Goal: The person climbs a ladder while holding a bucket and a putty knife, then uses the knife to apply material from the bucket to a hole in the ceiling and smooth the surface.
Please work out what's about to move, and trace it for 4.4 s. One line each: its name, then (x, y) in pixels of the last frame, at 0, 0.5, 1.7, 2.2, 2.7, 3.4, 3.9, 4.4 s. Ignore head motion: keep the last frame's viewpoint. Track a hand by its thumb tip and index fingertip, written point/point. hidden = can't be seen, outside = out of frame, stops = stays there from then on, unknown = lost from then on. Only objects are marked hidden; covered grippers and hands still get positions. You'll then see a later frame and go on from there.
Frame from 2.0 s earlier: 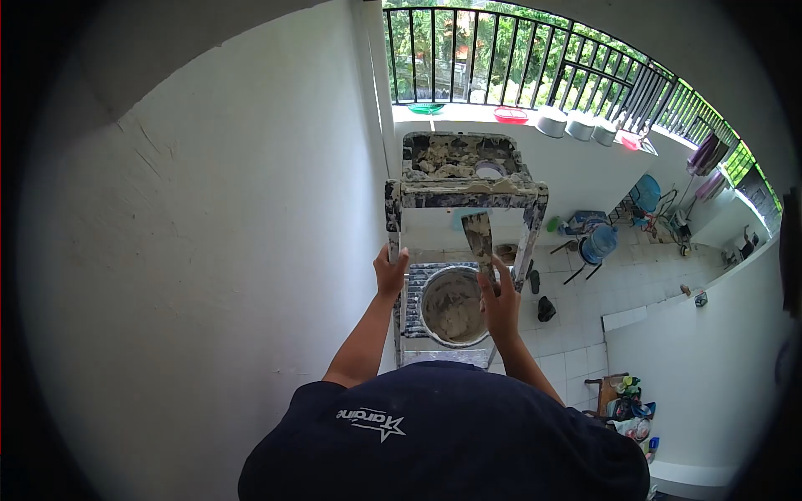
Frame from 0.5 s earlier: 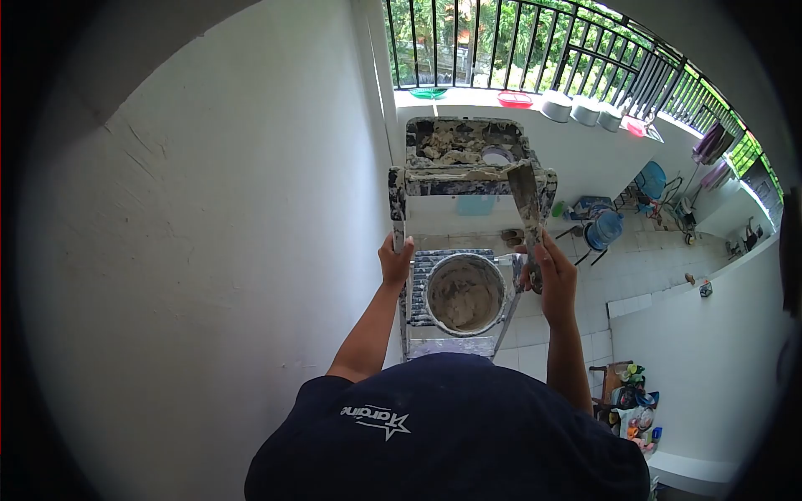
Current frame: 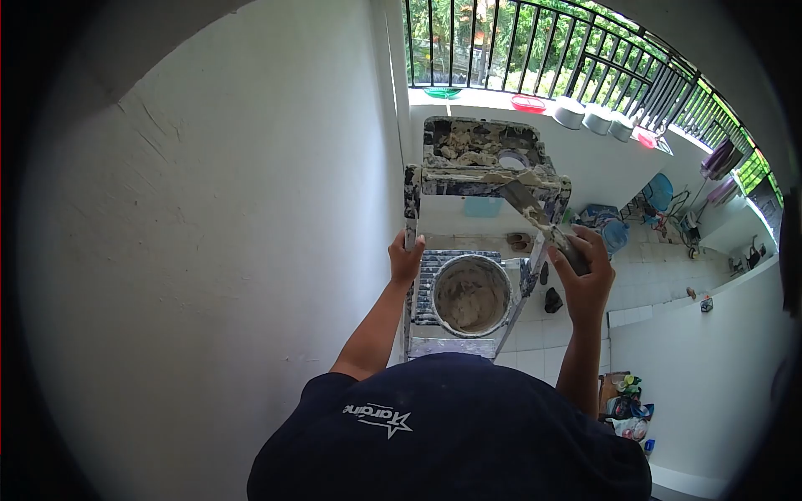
metal putty knife with dark handle: (544, 224) (532, 228) (513, 206) (541, 203) (542, 235) (535, 230) (532, 213) (569, 209)
right hand: (559, 246)/(574, 228) (540, 250)/(549, 240) (519, 226)/(526, 224) (549, 229)/(561, 223) (558, 256)/(568, 246) (537, 254)/(548, 247) (538, 237)/(550, 231) (599, 247)/(583, 239)

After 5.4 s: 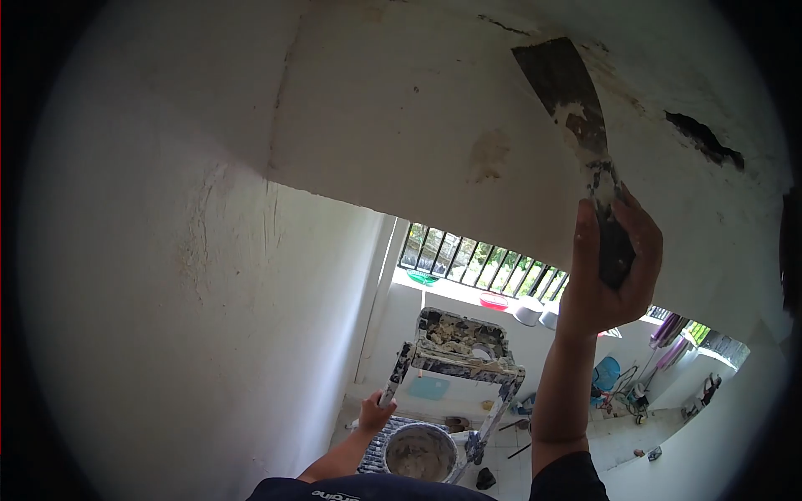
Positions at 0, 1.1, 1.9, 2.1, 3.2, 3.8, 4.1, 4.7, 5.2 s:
metal putty knife with dark handle: (591, 157) (473, 389) (520, 390) (519, 389) (510, 378) (498, 403) (496, 415) (484, 401) (505, 385)
right hand: (580, 214)/(617, 206) (474, 408)/(482, 401) (520, 407)/(530, 396) (519, 403)/(529, 393) (513, 398)/(523, 386) (508, 425)/(509, 416) (503, 435)/(506, 432) (498, 413)/(497, 404) (512, 405)/(513, 391)

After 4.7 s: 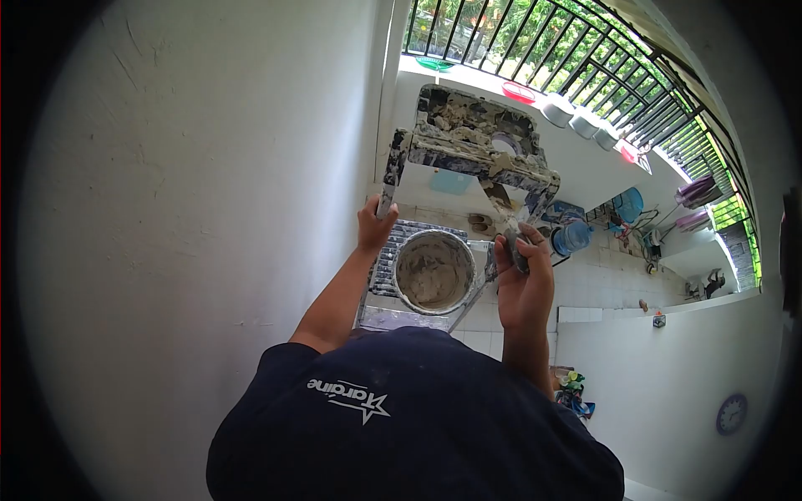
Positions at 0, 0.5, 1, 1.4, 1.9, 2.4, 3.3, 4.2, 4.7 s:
metal putty knife with dark handle: (506, 219) (539, 203) (505, 203) (496, 216) (567, 222) (532, 188) (482, 164) (508, 225) (549, 171)
right hand: (525, 243)/(524, 227) (547, 238)/(550, 214) (504, 252)/(509, 211) (490, 263)/(501, 226) (571, 247)/(576, 230) (546, 202)/(546, 194) (502, 161)/(492, 156) (502, 268)/(517, 235) (564, 169)/(572, 175)

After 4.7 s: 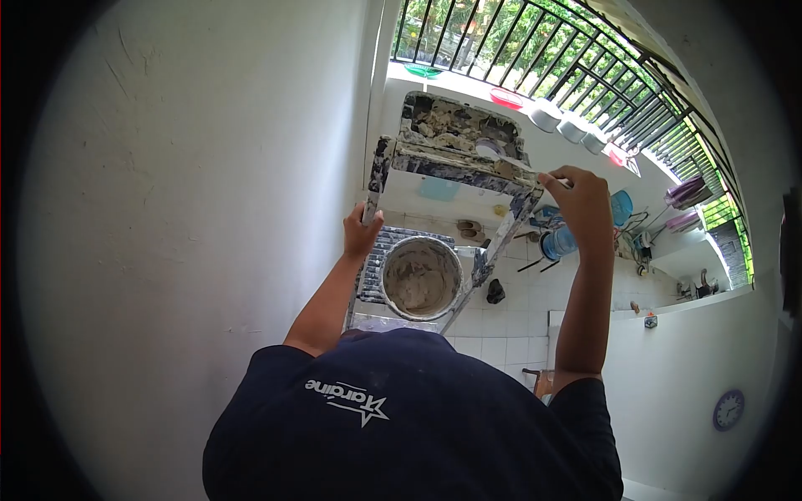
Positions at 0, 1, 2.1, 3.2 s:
metal putty knife with dark handle: (531, 175) (518, 220) (502, 255) (549, 212)
right hand: (547, 173)/(555, 178) (520, 247)/(530, 235) (489, 276)/(507, 259) (568, 215)/(553, 214)

